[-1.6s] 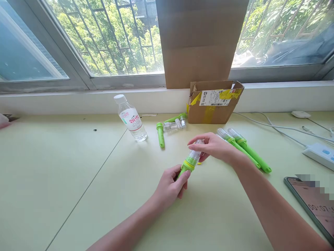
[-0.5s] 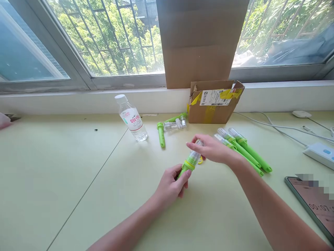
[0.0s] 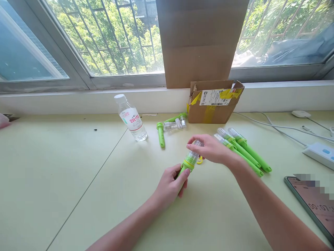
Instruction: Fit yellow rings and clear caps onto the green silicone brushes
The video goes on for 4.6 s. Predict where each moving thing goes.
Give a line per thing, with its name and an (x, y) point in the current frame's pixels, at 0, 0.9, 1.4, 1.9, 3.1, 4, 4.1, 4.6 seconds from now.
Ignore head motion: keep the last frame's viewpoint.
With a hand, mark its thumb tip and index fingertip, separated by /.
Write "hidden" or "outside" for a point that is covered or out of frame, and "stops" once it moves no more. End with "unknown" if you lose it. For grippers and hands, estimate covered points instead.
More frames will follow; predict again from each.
green silicone brush: (182, 175) (178, 184) (179, 188) (188, 181) (186, 181) (180, 190) (183, 198) (187, 177)
clear plastic cap: (194, 151) (194, 152) (195, 153) (197, 160) (196, 159) (198, 153) (203, 160) (199, 154)
left hand: (190, 170)/(186, 182) (187, 166)/(193, 175) (189, 170)/(193, 182) (198, 178)/(190, 187) (196, 177)/(188, 185) (194, 175)/(190, 190) (193, 177)/(191, 194) (198, 175)/(190, 186)
right hand: (188, 147)/(189, 149) (194, 143)/(186, 139) (191, 141)/(186, 138) (189, 136)/(199, 145) (193, 137)/(202, 148) (197, 136)/(204, 147) (198, 138)/(208, 149) (196, 136)/(202, 146)

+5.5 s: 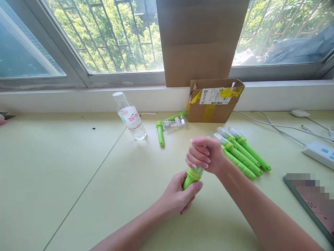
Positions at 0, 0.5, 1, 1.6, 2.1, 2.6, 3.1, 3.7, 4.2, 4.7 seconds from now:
green silicone brush: (188, 183) (182, 172) (185, 192) (180, 175) (178, 169) (199, 155) (210, 156) (217, 156) stops
clear plastic cap: (198, 163) (193, 161) (198, 173) (193, 166) (176, 151) (189, 126) (197, 143) (203, 135) stops
left hand: (205, 186)/(195, 191) (184, 176)/(179, 179) (203, 212)/(187, 211) (182, 179)/(177, 181) (187, 164)/(182, 167) unknown
right hand: (193, 142)/(211, 154) (192, 138)/(206, 158) (192, 147)/(214, 164) (193, 139)/(205, 166) (160, 165)/(167, 159) (185, 151)/(189, 130) (212, 155)/(206, 149) (197, 151)/(195, 152) (195, 157)/(192, 158) (198, 165)/(188, 165)

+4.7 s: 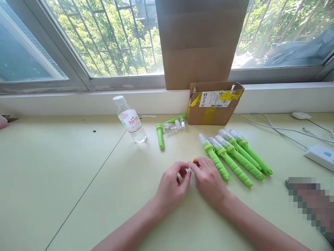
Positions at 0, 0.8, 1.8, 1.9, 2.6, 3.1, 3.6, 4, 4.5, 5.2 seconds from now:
green silicone brush: (160, 137) (160, 136) (183, 161) stops
yellow ring: (195, 161) (194, 160) (203, 153) (203, 153) (205, 151) (203, 152) (202, 152) (203, 152) stops
left hand: (189, 172)/(190, 171) (162, 143)/(157, 137) (170, 164)/(175, 163) (171, 163)/(175, 162) (183, 163)/(178, 162) (184, 164)/(178, 163) (183, 164)/(178, 163) (183, 163)/(178, 163) (180, 158)/(177, 161) (180, 157)/(176, 161)
right hand: (198, 169)/(188, 168) (198, 168)/(188, 166) (205, 157)/(205, 150) (204, 157)/(204, 150) (203, 158)/(206, 148) (202, 158)/(203, 149) (202, 158)/(202, 149) (202, 157)/(203, 150) (201, 158)/(199, 151) (200, 159)/(202, 153)

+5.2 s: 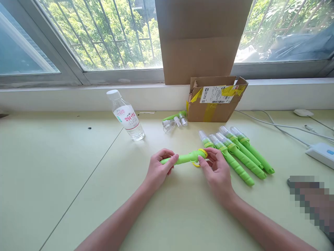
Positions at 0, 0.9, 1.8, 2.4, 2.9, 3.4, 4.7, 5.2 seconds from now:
left hand: (179, 156)/(175, 160) (179, 155)/(175, 159) (175, 152)/(172, 160) (185, 165)/(178, 165) (184, 161)/(175, 165) (183, 161)/(175, 165) (180, 160)/(173, 169) (176, 156)/(172, 169)
right hand: (200, 158)/(202, 151) (200, 160)/(205, 159) (199, 164)/(203, 164) (200, 159)/(205, 161) (200, 160)/(206, 159) (200, 160)/(204, 162) (201, 163)/(205, 162) (200, 165)/(206, 166)

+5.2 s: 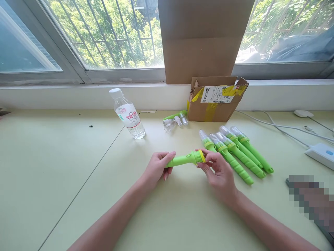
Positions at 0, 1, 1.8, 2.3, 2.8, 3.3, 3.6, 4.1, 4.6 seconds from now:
green silicone brush: (183, 160) (183, 159) (185, 161) (185, 161) (186, 162) (185, 162) (185, 162) (184, 164) (182, 167)
left hand: (177, 154)/(172, 167) (185, 161)/(176, 166) (187, 165)/(179, 164) (186, 163)/(179, 170) (190, 168)/(179, 171) (188, 165)/(183, 176) (187, 163)/(179, 177) (184, 160)/(184, 176) (184, 163)/(183, 178)
right hand: (201, 163)/(206, 164) (200, 159)/(206, 159) (200, 159)/(205, 159) (197, 163)/(204, 158) (197, 164)/(204, 160) (198, 163)/(204, 160) (197, 163)/(202, 158) (197, 165)/(203, 162) (199, 166)/(204, 164)

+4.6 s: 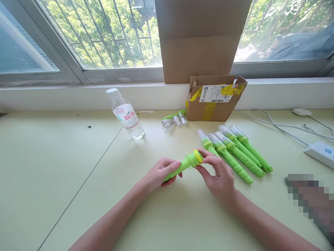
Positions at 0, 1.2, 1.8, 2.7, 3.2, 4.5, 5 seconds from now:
left hand: (182, 163)/(182, 178) (184, 165)/(184, 175) (182, 163)/(184, 177) (188, 167)/(183, 171) (186, 164)/(181, 176) (191, 173)/(181, 173) (187, 166)/(185, 181)

